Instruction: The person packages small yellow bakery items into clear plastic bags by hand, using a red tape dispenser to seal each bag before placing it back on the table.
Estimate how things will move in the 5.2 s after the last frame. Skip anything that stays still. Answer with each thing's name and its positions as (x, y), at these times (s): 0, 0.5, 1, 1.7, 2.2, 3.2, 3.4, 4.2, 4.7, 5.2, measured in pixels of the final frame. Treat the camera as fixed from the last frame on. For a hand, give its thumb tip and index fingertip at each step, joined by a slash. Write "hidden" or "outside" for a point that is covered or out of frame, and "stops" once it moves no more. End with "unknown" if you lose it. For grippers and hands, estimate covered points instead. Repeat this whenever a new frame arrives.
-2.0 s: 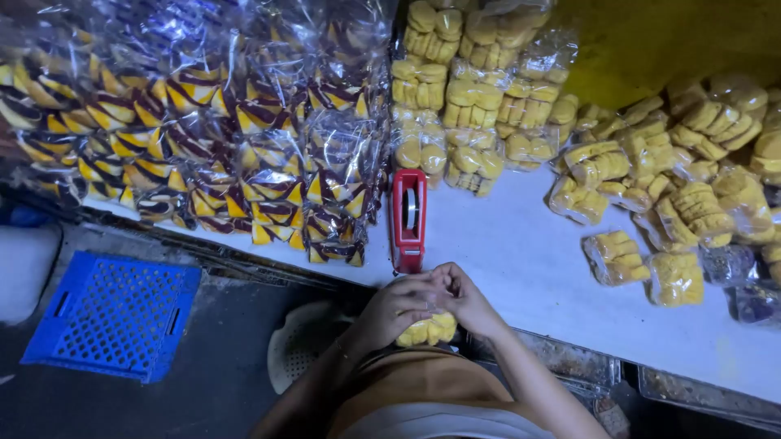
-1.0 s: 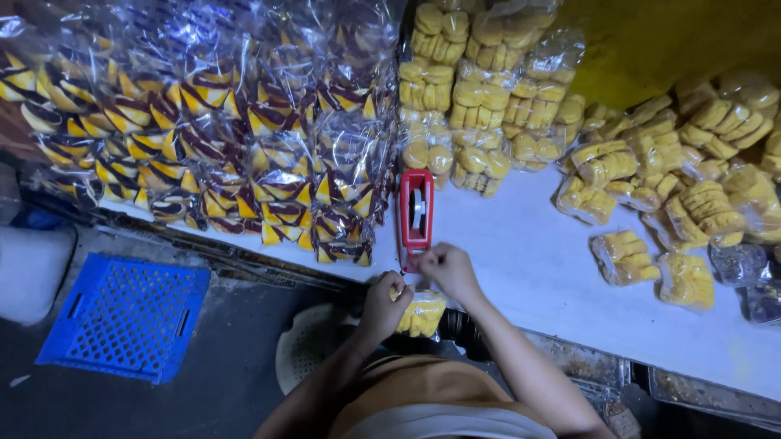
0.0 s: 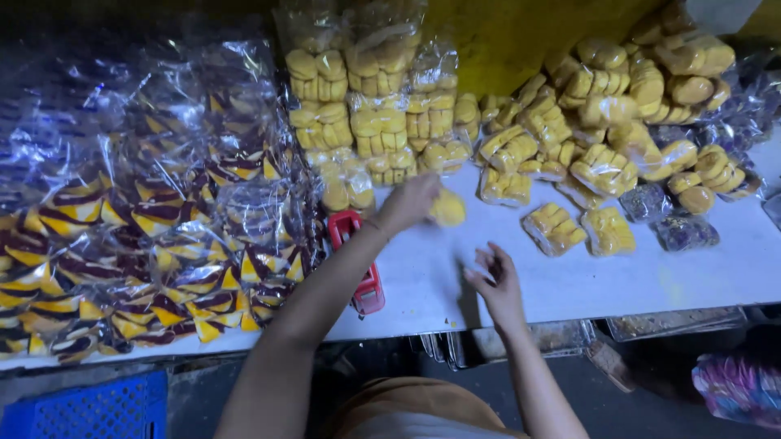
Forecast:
bag of yellow pastries: (444, 207) (412, 346) (391, 370) (400, 368) (424, 364) (403, 328) (386, 339) (450, 322) hidden hidden
bag of yellow pastries: (345, 187) (345, 187) (345, 187) (345, 187) (345, 187) (345, 187) (345, 187) (345, 187) (388, 212) (406, 344)
left hand: (439, 190)/(437, 193) (382, 311)/(389, 302) (393, 363)/(389, 347) (399, 324)/(405, 330) (419, 354)/(423, 351) (395, 306)/(385, 306) (371, 322)/(361, 318) (408, 234)/(402, 215) (381, 186)/(383, 187) (383, 297)/(382, 296)
right hand: (465, 274)/(490, 246) (439, 284)/(412, 306) (388, 330)/(372, 305) (410, 358)/(397, 359) (409, 340)/(399, 303) (397, 298)/(410, 290) (352, 287)/(354, 287) (447, 317)/(452, 289) (433, 273)/(462, 234) (438, 292)/(410, 313)

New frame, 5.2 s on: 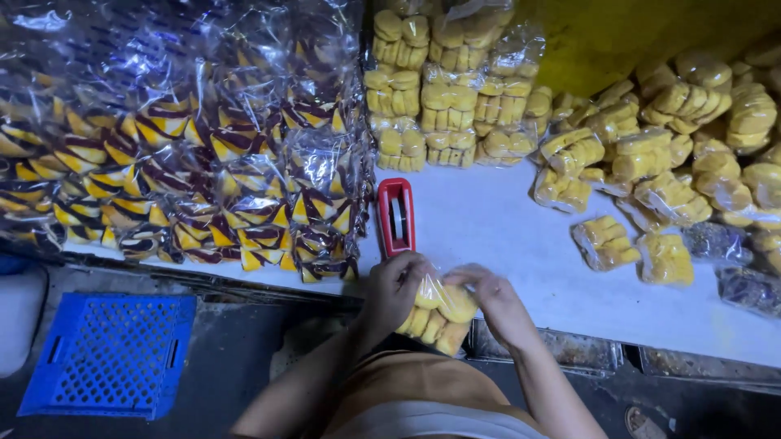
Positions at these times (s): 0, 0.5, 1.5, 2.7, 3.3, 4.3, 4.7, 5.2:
bag of yellow pastries: (437, 315) (423, 334) (438, 304) hidden hidden hidden hidden hidden
bag of yellow pastries: (466, 39) (466, 39) (466, 39) (480, 20) (450, 305) (463, 289) (407, 317) (445, 281)
left hand: (426, 263)/(426, 261) (432, 315)/(426, 307) (438, 288)/(428, 290) (463, 26)/outside (472, 263)/(467, 266) (463, 290)/(454, 284) (404, 301)/(393, 305) (442, 279)/(435, 283)
right hand: (484, 269)/(449, 285) (434, 299)/(427, 298) (440, 281)/(456, 286) (668, 261)/(671, 238) (473, 289)/(464, 291) (472, 285)/(475, 291) (388, 254)/(387, 251) (449, 260)/(451, 243)

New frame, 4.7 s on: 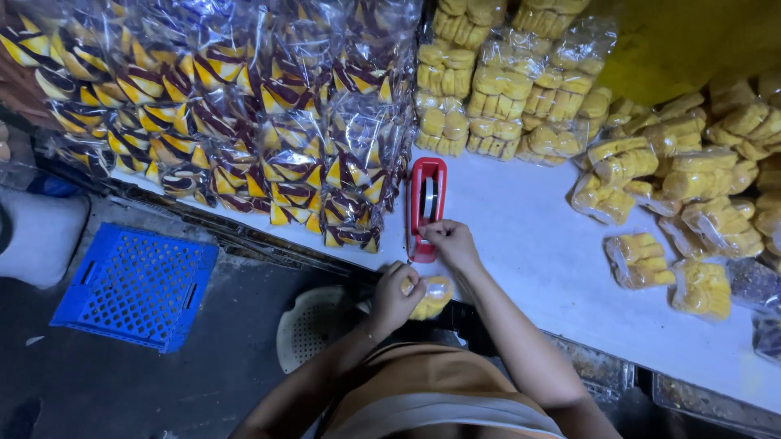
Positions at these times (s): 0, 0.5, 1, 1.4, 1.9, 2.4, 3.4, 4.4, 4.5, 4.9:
bag of yellow pastries: (428, 296) (474, 266) (675, 170) outside outside outside outside outside outside hidden
bag of yellow pastries: (499, 93) (499, 93) (509, 82) (502, 279) (459, 304) (479, 280) (467, 275) hidden hidden hidden
bag of yellow pastries: (493, 137) (493, 137) (493, 137) (493, 137) (493, 137) (493, 137) (493, 137) (480, 276) (472, 288) (457, 304)
left hand: (425, 282)/(413, 284) (469, 266)/(462, 268) (506, 59)/(498, 52) (538, 227)/(532, 226) (475, 287)/(470, 278) (484, 280)/(481, 278) (462, 260)/(454, 270) (512, 228)/(516, 227) (498, 240)/(487, 211) (467, 269)/(466, 271)
right hand: (417, 233)/(416, 230) (480, 248)/(484, 232) (683, 267)/(714, 259) (533, 267)/(538, 255) (488, 275)/(475, 270) (485, 285)/(485, 280) (472, 253)/(483, 241) (509, 255)/(503, 243) (500, 266)/(495, 263) (469, 287)/(462, 285)

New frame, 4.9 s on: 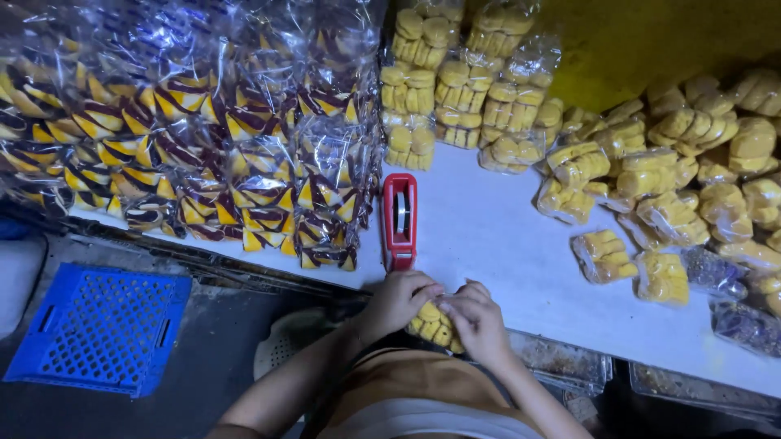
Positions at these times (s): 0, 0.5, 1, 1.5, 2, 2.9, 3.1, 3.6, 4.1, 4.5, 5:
bag of yellow pastries: (436, 323) (444, 336) (453, 286) (396, 316) (457, 276) (580, 81) stops
bag of yellow pastries: (422, 37) (422, 37) (422, 37) (422, 37) (422, 37) (432, 306) (432, 320) (443, 322) (436, 298) (406, 311) (462, 272)
left hand: (441, 288)/(440, 289) (449, 315)/(452, 313) (461, 288)/(447, 287) (383, 296)/(374, 303) (463, 219)/(458, 225) (472, 247)/(464, 253) (456, 289)/(453, 297) (457, 302)/(454, 290) (433, 281)/(423, 281) (397, 289)/(388, 289) (482, 209)/(480, 210)
right hand: (444, 306)/(437, 305) (456, 306)/(462, 292) (472, 280)/(470, 291) (414, 270)/(410, 271) (456, 279)/(479, 248) (463, 288)/(459, 289) (453, 295)/(456, 303) (459, 306)/(463, 293) (434, 270)/(452, 262) (417, 270)/(417, 274) (471, 272)/(486, 249)

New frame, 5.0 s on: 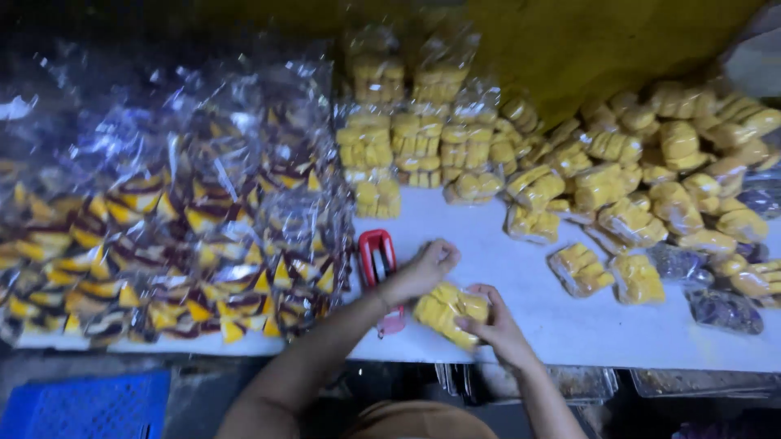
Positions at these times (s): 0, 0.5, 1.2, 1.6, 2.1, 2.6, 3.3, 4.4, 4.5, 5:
bag of yellow pastries: (450, 313) (482, 240) (530, 129) stops
bag of yellow pastries: (439, 80) (478, 101) (440, 371) (441, 361) (421, 352) (407, 353) hidden (554, 107) stops
bag of yellow pastries: (417, 135) (417, 135) (417, 135) (417, 135) (417, 135) (417, 135) (420, 129) (437, 361) (438, 361) (443, 341)
left hand: (457, 254)/(455, 253) (470, 81)/(478, 78) (447, 347)/(444, 343) (451, 343)/(444, 326) (410, 333)/(397, 346) (390, 328)/(381, 341) (405, 105)/(406, 105) (446, 343)/(443, 339) (446, 336)/(441, 329) (438, 322)/(426, 326)
right hand: (459, 321)/(469, 293) (522, 334)/(518, 322) (451, 334)/(438, 335) (456, 343)/(457, 334) (408, 314)/(414, 294) (407, 339)/(405, 340) (505, 309)/(505, 292) (443, 327)/(442, 312) (451, 346)/(449, 321) (445, 318)/(458, 328)

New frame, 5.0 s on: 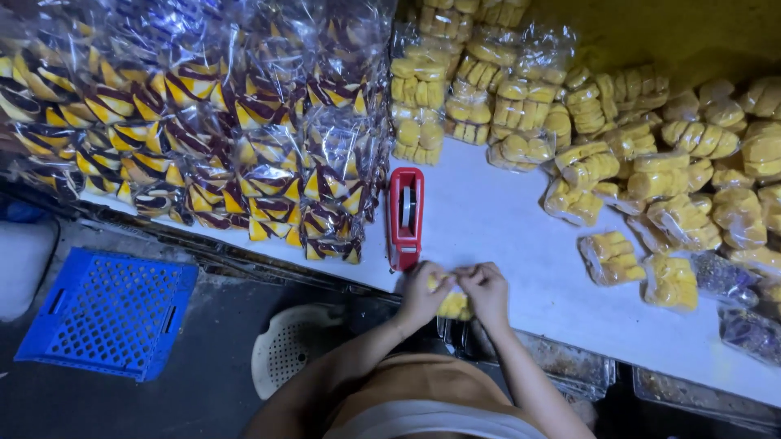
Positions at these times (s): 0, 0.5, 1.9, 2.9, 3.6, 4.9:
bag of yellow pastries: (453, 300) (407, 301) hidden hidden hidden hidden
bag of yellow pastries: (524, 105) (524, 105) (464, 315) (462, 289) (424, 285) (670, 80)
bag of yellow pastries: (521, 149) (521, 149) (521, 149) (521, 149) (521, 149) (451, 309)
left hand: (453, 279)/(440, 280) (397, 278)/(386, 284) (490, 289)/(483, 287) (464, 286)/(452, 288) (419, 262)/(409, 268) (468, 260)/(473, 275)
right hand: (461, 277)/(471, 289) (424, 270)/(420, 275) (490, 308)/(479, 305) (472, 281)/(481, 298) (435, 275)/(430, 268) (478, 285)/(475, 295)

